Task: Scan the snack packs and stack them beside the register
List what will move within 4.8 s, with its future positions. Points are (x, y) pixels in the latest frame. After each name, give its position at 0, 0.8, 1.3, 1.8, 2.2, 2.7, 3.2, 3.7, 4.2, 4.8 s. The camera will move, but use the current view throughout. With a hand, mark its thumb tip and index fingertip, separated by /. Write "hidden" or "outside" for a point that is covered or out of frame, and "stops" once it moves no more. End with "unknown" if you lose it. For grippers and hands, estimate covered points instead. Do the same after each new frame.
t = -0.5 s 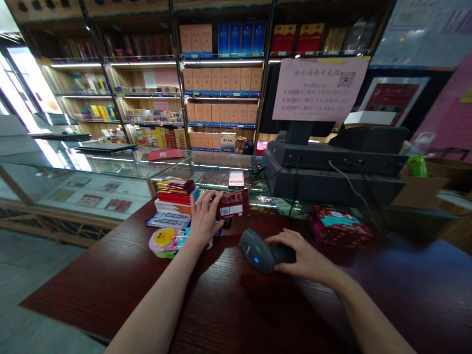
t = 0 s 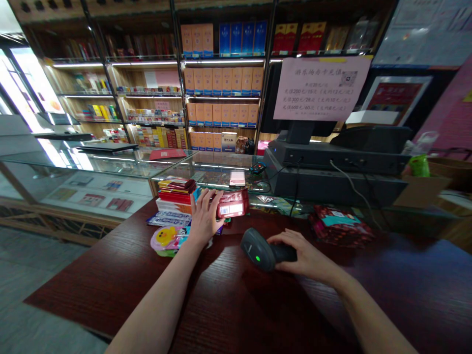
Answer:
red and green snack pack: (231, 205) (233, 204) (241, 208) (256, 214) (262, 219) (262, 219) (266, 217) (264, 219) (261, 220) (259, 217)
left hand: (221, 216)/(221, 193) (223, 217)/(223, 193) (230, 219)/(232, 195) (239, 222)/(246, 201) (248, 226)/(254, 205) (248, 225)/(256, 205) (247, 223)/(258, 204) (242, 219)/(246, 220) (239, 216)/(241, 220) (235, 214)/(239, 211)
right hand: (274, 266)/(268, 247) (274, 273)/(265, 249) (276, 238)/(271, 230) (278, 223)/(284, 203) (280, 224)/(278, 206) (280, 223)/(280, 212) (286, 221)/(286, 212) (290, 225)/(286, 223) (286, 230)/(276, 220) (276, 230)/(274, 216)

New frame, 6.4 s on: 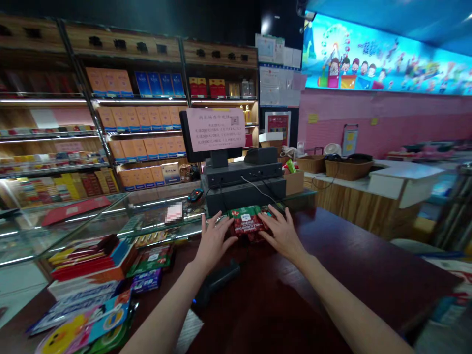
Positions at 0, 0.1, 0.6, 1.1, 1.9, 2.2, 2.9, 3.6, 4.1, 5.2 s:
red and green snack pack: (247, 220) (252, 218) (261, 215) (262, 215) (261, 217) stops
left hand: (235, 238)/(235, 220) (241, 235)/(240, 218) (252, 229)/(251, 215) stops
right hand: (262, 230)/(257, 215) (267, 228)/(262, 213) (275, 224)/(269, 209) (275, 226)/(270, 209) (273, 227)/(269, 211) (272, 226)/(269, 212) (271, 223)/(268, 212) (273, 224)/(270, 210) (253, 230)/(248, 216) (185, 259)/(179, 247)

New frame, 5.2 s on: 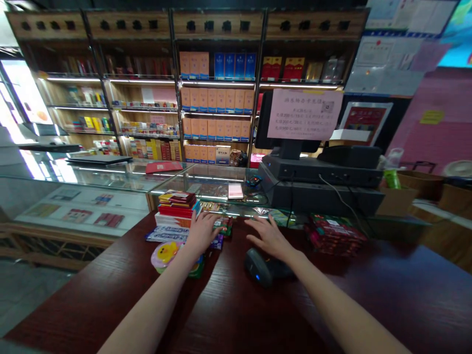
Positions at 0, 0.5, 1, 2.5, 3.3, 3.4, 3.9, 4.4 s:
red and green snack pack: (222, 225) (222, 225) (221, 226) (243, 227) (256, 227) (259, 227) (266, 225) (269, 225)
left hand: (221, 227)/(221, 218) (217, 230)/(217, 221) (220, 231)/(217, 227) (229, 236)/(234, 226) (246, 231)/(251, 229) (249, 232)/(255, 229) (254, 228)/(258, 225) (256, 230)/(259, 223)
right hand: (249, 236)/(244, 223) (235, 239)/(229, 229) unknown

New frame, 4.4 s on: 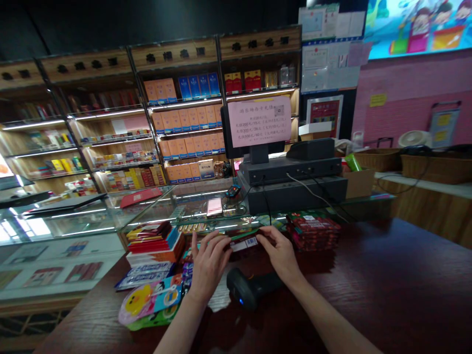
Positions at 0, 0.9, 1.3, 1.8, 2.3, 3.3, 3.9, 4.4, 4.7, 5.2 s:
black handheld barcode scanner: (251, 288) (251, 288) (251, 288) (251, 288) (251, 288) (250, 287) (247, 262) (248, 255) (247, 254) (245, 261)
red and green snack pack: (242, 240) (237, 246) (232, 246) (218, 240) (205, 237) (198, 237) (199, 237) stops
left hand: (230, 249)/(231, 241) (230, 256)/(228, 230) (224, 255)/(224, 230) (209, 250)/(207, 227) (199, 249)/(194, 226) (190, 251)/(185, 228) (192, 250)/(187, 228) (193, 252)/(190, 228) stops
right hand: (259, 236)/(257, 234) (252, 235)/(253, 235) (252, 238)/(249, 229) (257, 242)/(254, 231) (262, 269)/(256, 243) (268, 302)/(249, 273) (261, 274)/(248, 252) (257, 268)/(248, 243) (255, 269)/(249, 249) (254, 276)/(248, 259)

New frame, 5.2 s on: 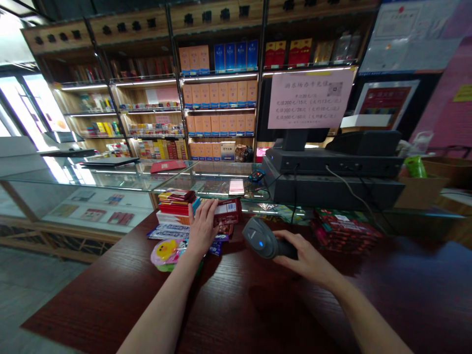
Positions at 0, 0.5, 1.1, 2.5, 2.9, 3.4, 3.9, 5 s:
black handheld barcode scanner: (267, 242) (266, 244) (258, 266) stops
red and green snack pack: (225, 212) (225, 212) (225, 212) (252, 221) (258, 227) (258, 226) stops
left hand: (215, 223)/(217, 201) (215, 222)/(217, 200) (216, 222)/(217, 200) (237, 229)/(244, 206) (242, 232)/(252, 212) (240, 230)/(253, 212) (243, 231)/(252, 209) (237, 223)/(242, 224)
right hand: (274, 258)/(269, 240) (275, 262)/(267, 240) (272, 283)/(259, 253) (274, 233)/(275, 217) (274, 233)/(277, 220) (274, 231)/(278, 231) (275, 229)/(278, 231) (282, 231)/(280, 227)

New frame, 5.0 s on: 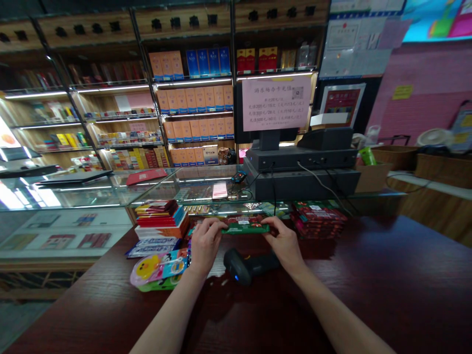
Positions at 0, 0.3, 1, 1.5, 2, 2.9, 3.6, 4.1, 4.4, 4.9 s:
red and green snack pack: (244, 225) (242, 223) (243, 221) (249, 215) (279, 210) (321, 203) stops
left hand: (219, 227)/(225, 228) (217, 226)/(222, 225) (220, 228)/(225, 224) (226, 230)/(234, 218) (255, 227)/(265, 212) (305, 219)/(310, 206) (308, 217)/(311, 205) (308, 217)/(309, 206) (308, 217)/(307, 207) (299, 216)/(298, 205)
right hand: (263, 229)/(261, 225) (267, 230)/(260, 224) (259, 235)/(261, 221) (265, 229)/(268, 215) (297, 226)/(298, 212) (341, 215)/(336, 205) (337, 214)/(332, 204) (336, 214)/(332, 206) (336, 215)/(332, 207) (335, 215)/(330, 200)

